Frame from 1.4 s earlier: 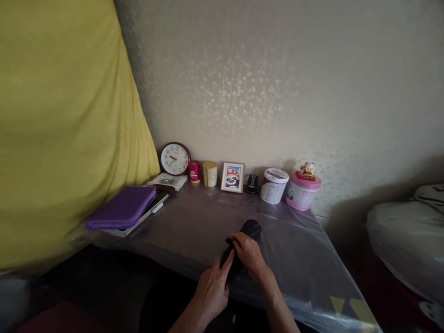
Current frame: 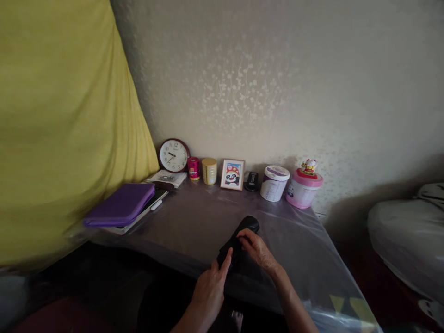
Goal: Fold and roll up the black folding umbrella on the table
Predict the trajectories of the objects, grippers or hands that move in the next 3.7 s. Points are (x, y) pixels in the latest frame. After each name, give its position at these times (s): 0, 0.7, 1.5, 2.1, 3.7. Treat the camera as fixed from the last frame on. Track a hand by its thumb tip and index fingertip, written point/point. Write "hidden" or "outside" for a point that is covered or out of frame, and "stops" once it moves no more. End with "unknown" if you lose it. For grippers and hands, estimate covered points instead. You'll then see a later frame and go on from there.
left hand: (211, 283)/(230, 250) (217, 278)/(226, 246) (219, 278)/(226, 249) (215, 279)/(224, 250) (220, 267)/(216, 245)
right hand: (243, 239)/(237, 238) (235, 233)/(231, 235) (234, 230)/(232, 229) (232, 232)/(231, 233) (269, 247)/(268, 251)

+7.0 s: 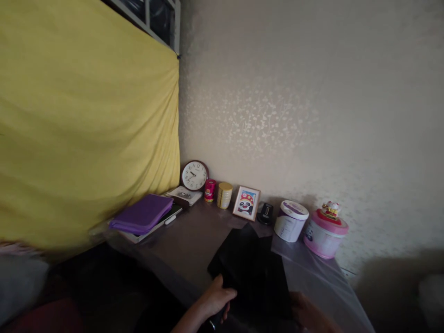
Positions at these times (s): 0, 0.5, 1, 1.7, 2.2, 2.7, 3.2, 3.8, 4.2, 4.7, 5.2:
black folding umbrella: (247, 275) (254, 286) (259, 294) (258, 285) (255, 287) (255, 284) (256, 287) (256, 291) (256, 288) stops
left hand: (235, 293)/(235, 285) (233, 309)/(228, 282) (231, 313)/(234, 281) (230, 317)/(232, 283) (231, 317)/(229, 276) (231, 320)/(239, 282) (230, 318)/(233, 282) (233, 316)/(229, 285) (234, 312)/(229, 285) stops

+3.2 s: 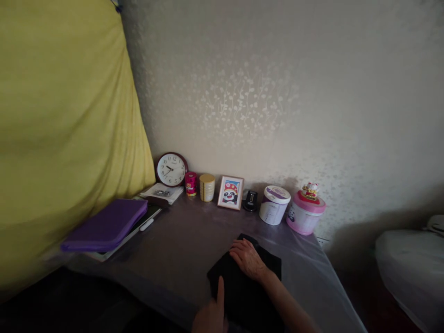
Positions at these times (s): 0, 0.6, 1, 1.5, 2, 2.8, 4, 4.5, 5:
left hand: (219, 320)/(221, 280) (222, 315)/(217, 283) (223, 312)/(217, 283) (224, 312)/(217, 283) (223, 311)/(218, 283) (223, 322)/(228, 281) (222, 315)/(218, 281) stops
right hand: (232, 253)/(229, 253) (249, 232)/(248, 233) (276, 259)/(279, 254) unknown

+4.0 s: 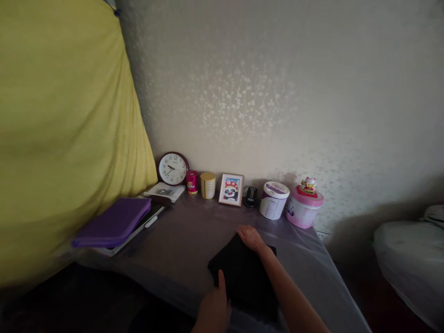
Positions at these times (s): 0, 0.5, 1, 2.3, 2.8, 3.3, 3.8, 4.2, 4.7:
left hand: (225, 301)/(220, 272) (224, 301)/(220, 272) (225, 300)/(220, 273) (224, 300)/(217, 272) (225, 304)/(233, 270) (224, 297)/(223, 268) stops
right hand: (238, 230)/(238, 235) (241, 235)/(239, 234) (273, 263)/(275, 260) (230, 241)/(237, 233) (227, 243)/(226, 239) (230, 262)/(223, 257) (240, 228)/(236, 226) (226, 261)/(221, 261) (244, 228)/(241, 227)

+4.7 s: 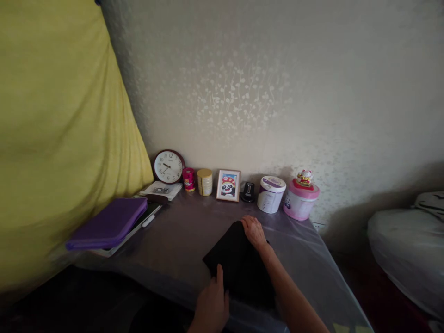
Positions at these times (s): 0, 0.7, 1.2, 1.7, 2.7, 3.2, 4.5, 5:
black folding umbrella: (237, 261) (237, 260) (237, 259) (234, 259) (234, 259) (234, 258) (262, 264) (252, 267)
left hand: (223, 291)/(220, 265) (224, 289)/(219, 265) (224, 288)/(219, 265) (224, 288)/(219, 265) (223, 294)/(229, 261) (225, 288)/(222, 258) (235, 290)/(234, 265) (227, 284)/(227, 281)
right hand: (242, 223)/(239, 222) (273, 253)/(272, 252) (264, 250)/(263, 253) (240, 228)/(241, 226) (228, 232)/(230, 226) (231, 248)/(225, 241) unknown

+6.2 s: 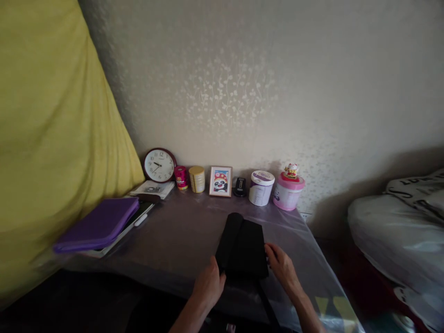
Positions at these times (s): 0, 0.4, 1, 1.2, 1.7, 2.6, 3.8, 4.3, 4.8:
left hand: (222, 273)/(215, 258) (222, 274)/(215, 258) (221, 277)/(217, 259) (221, 274)/(217, 257) (223, 281)/(224, 249) (220, 279)/(220, 253) (222, 279)/(218, 255) stops
right hand: (267, 247)/(263, 247) (260, 243)/(262, 243) (228, 223)/(231, 218) (225, 226)/(230, 220) (224, 227)/(229, 220) (228, 231)/(224, 230) (263, 246)/(263, 244) (238, 230)/(238, 226) (224, 233)/(229, 225)

